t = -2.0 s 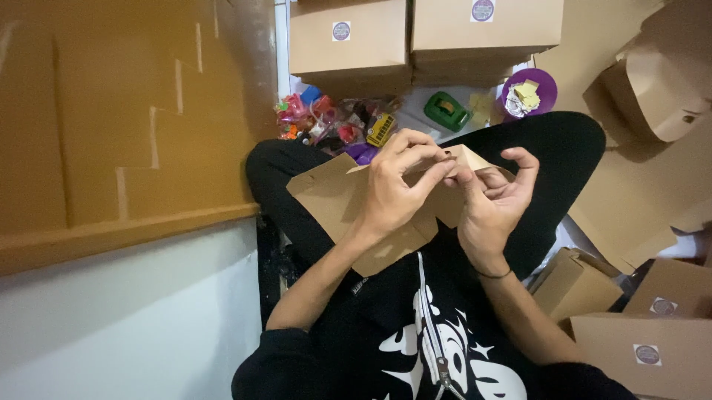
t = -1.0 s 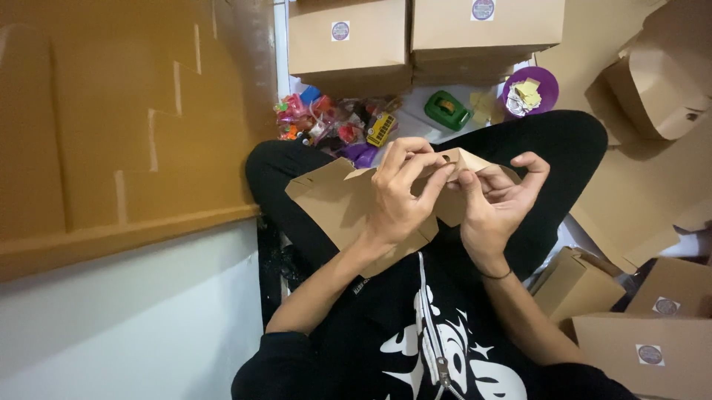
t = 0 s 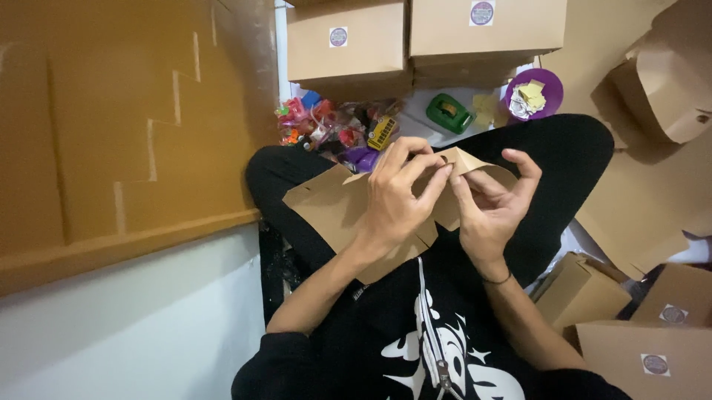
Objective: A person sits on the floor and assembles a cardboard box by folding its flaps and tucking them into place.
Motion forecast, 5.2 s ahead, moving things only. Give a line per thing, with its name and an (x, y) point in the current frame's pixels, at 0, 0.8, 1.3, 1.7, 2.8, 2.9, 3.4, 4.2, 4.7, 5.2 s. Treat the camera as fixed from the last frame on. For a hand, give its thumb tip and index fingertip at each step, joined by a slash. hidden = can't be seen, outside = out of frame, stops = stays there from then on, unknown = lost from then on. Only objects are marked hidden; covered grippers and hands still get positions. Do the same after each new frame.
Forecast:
brown die-cut cardboard box blank: (385, 217) (383, 201) (385, 207) (386, 204) (387, 201) stops
left hand: (448, 163)/(442, 166) (454, 145)/(449, 146) (454, 146)/(446, 149) (455, 143)/(447, 145) (455, 148)/(447, 151) (456, 151)/(447, 154) (454, 147)/(447, 147) (444, 152)/(442, 150) (446, 156)/(445, 153) (449, 156)/(457, 143)
right hand: (457, 174)/(508, 151) (462, 156)/(520, 126) (462, 160)/(518, 132) (461, 156)/(512, 131) (462, 160)/(522, 128) (462, 162)/(525, 129) (471, 159)/(524, 132) (454, 157)/(508, 132) (449, 160)/(521, 125) (455, 159)/(497, 137)

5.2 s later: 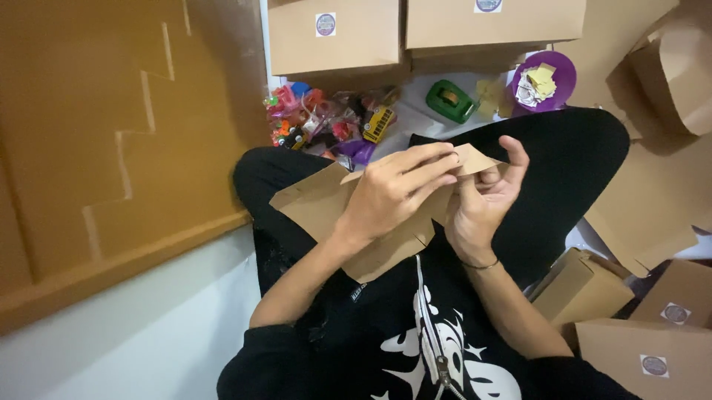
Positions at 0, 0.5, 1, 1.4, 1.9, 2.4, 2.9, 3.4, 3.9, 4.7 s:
brown die-cut cardboard box blank: (383, 211) (385, 212) (385, 213) (390, 213) (391, 212) (390, 206) (388, 205) (382, 198) (385, 193) (378, 194)
left hand: (450, 172)/(460, 158) (452, 168)/(458, 149) (451, 168)/(452, 141) (448, 167)/(454, 137) (438, 143)/(447, 117) (433, 136)/(438, 109) (411, 119)/(423, 103) (384, 104)/(403, 80) (369, 109)/(385, 78) (370, 107)/(413, 102)
right hand: (457, 165)/(504, 141) (460, 160)/(502, 146) (463, 167)/(498, 158) (458, 162)/(487, 157) (451, 144)/(479, 140) (436, 130)/(469, 131) (423, 149)/(455, 129) (485, 178)/(475, 154) (488, 172)/(469, 154) (486, 171)/(467, 151)

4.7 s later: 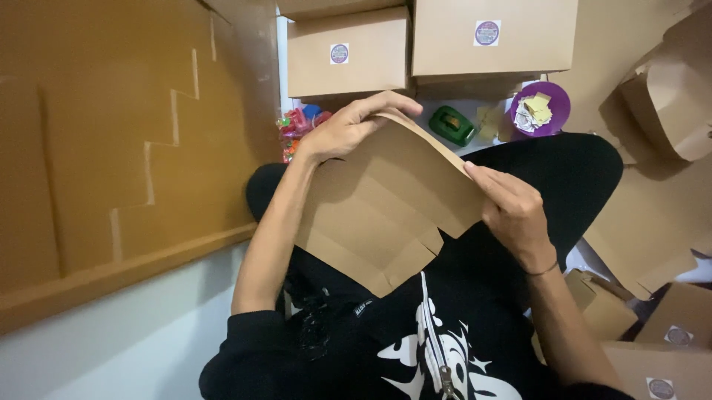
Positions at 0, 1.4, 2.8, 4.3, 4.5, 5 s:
brown die-cut cardboard box blank: (384, 204) (373, 206) (360, 197) (373, 185) stops
left hand: (378, 123)/(418, 118) (398, 122)/(408, 125) (468, 163)/(444, 194) (451, 173)/(443, 184) (450, 180)/(447, 184) (449, 187)/(444, 179)
right hand: (486, 185)/(468, 166) (442, 160)/(433, 153) (449, 183)/(447, 175) (457, 175)/(455, 175) (457, 177)/(457, 173) (447, 185)/(456, 179)

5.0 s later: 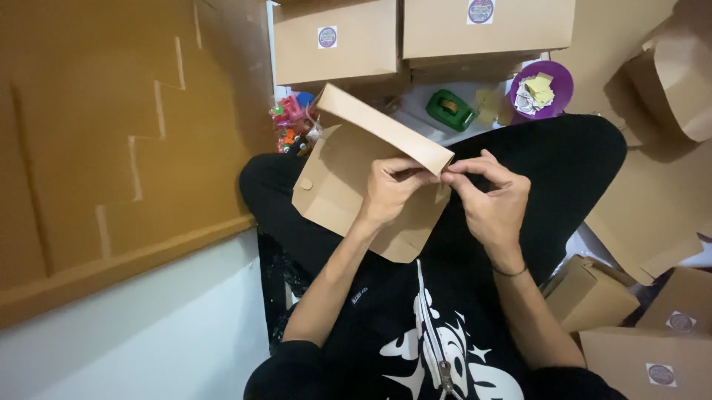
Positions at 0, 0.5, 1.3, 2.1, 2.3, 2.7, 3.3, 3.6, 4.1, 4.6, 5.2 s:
brown die-cut cardboard box blank: (367, 176) (386, 175) (390, 177) (399, 169) (436, 166) (483, 153) (435, 221) (435, 222) (431, 219) stops
left hand: (442, 177)/(437, 169) (430, 166)/(435, 163) (432, 178)/(433, 170) (452, 204)/(463, 187) (393, 156)/(391, 150) (394, 140)/(355, 61) (363, 144)/(401, 126) (373, 125)/(400, 134) (371, 118)/(401, 129) (367, 109)/(385, 143) (373, 113)/(383, 149)
right hand: (440, 175)/(448, 169) (435, 182)/(445, 178) (430, 183)/(447, 151) (472, 167)/(482, 148) (546, 133)/(541, 122) (635, 32)/(605, 25) (512, 123)/(500, 119) (509, 127)/(494, 122) (505, 129)/(482, 134) (493, 129)/(473, 139) (482, 120)/(463, 141)

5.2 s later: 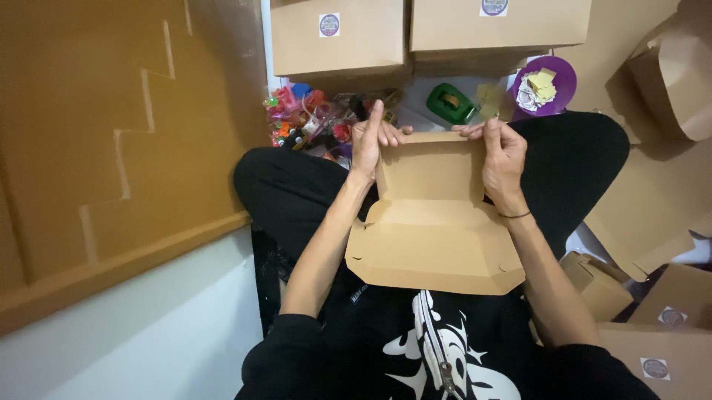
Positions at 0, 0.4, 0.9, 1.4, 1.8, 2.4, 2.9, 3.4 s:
brown die-cut cardboard box blank: (434, 216) (445, 196) (429, 171) (434, 162) (441, 163) (471, 122) (439, 103) (439, 104)
left hand: (375, 106)/(385, 144) (369, 137)/(403, 135) (361, 168)/(363, 175) (359, 190)/(375, 168) (384, 172)/(392, 151) (341, 168)/(372, 155) (366, 178)/(367, 130) (385, 174)/(395, 152)
right hand: (490, 116)/(469, 137) (555, 85)/(515, 99) (529, 161)/(499, 151) (556, 143)/(520, 158) (512, 177)/(511, 189) (523, 131)/(526, 140) (578, 167)/(531, 157) (509, 199)/(488, 152)

